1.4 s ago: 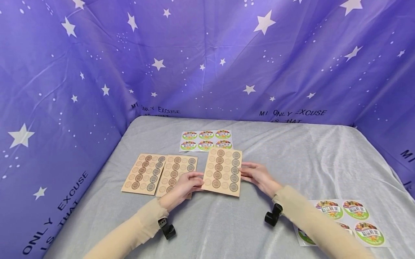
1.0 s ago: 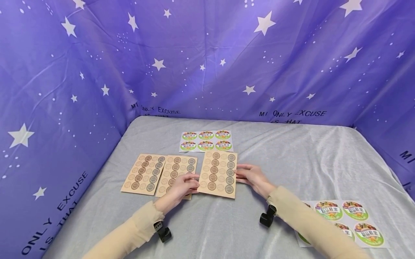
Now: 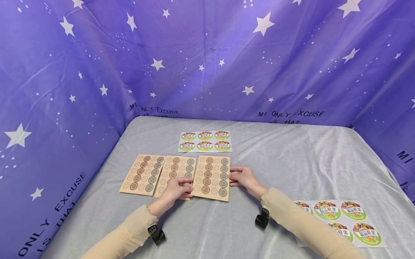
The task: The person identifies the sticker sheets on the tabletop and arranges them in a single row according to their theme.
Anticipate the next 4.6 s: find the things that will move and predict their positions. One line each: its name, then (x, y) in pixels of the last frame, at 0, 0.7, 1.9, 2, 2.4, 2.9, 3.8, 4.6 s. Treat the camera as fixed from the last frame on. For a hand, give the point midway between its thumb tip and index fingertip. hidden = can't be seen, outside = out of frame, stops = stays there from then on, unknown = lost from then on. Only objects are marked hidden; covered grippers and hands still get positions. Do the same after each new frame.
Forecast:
left hand: (196, 186) (196, 187) (202, 183) (205, 183) (215, 181) (230, 180) (253, 187) (282, 201)
right hand: (232, 174) (231, 175) (244, 178) (247, 178) (259, 179) (279, 181) (316, 186) (355, 195)

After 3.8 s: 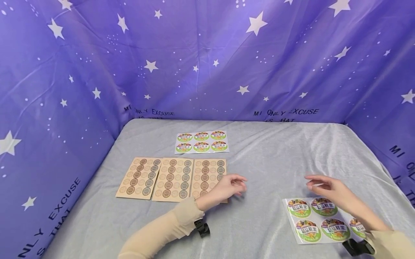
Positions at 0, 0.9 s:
left hand: (250, 187) (279, 199)
right hand: (312, 183) (350, 191)

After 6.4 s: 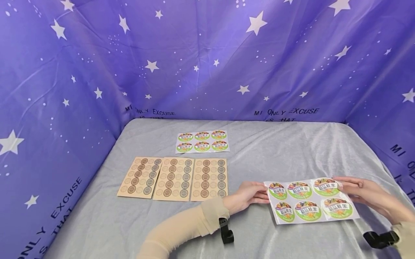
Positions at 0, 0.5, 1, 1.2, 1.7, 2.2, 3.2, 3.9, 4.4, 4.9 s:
white sheet of colorful round stickers: (307, 200) (295, 191) (284, 187) (281, 185) (271, 183) (266, 182) (262, 183) stops
left hand: (272, 190) (261, 182) (251, 177) (247, 175) (240, 172) (235, 170) (233, 170) (232, 168) (226, 163) (213, 159)

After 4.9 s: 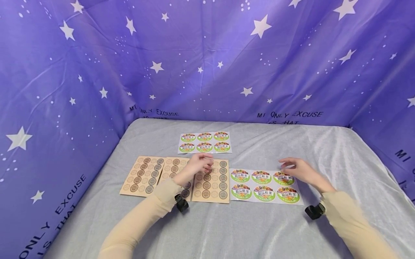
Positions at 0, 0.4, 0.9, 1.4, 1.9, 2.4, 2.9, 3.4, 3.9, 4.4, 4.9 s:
left hand: (215, 160) (203, 157) (191, 151) (184, 148) (180, 145) (178, 143) unknown
right hand: (284, 166) (270, 161) (255, 155) (243, 150) (238, 147) (236, 142) (234, 140) (233, 140) (229, 142) stops

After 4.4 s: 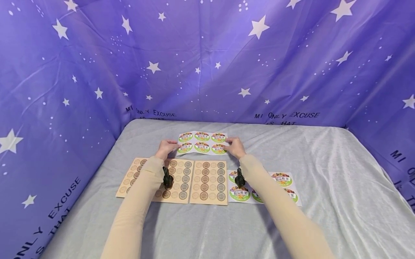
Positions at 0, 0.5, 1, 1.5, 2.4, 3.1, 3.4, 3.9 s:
white sheet of colorful round stickers: (202, 142) (203, 141) (203, 140) (202, 142) (203, 142) (213, 139) (218, 140) (227, 143)
left hand: (181, 144) (183, 145) (184, 145) (182, 144) (181, 143) (188, 141) (192, 141) (199, 143)
right hand: (227, 145) (226, 144) (227, 147) (227, 147) (231, 142) (243, 140) (248, 142) (259, 145)

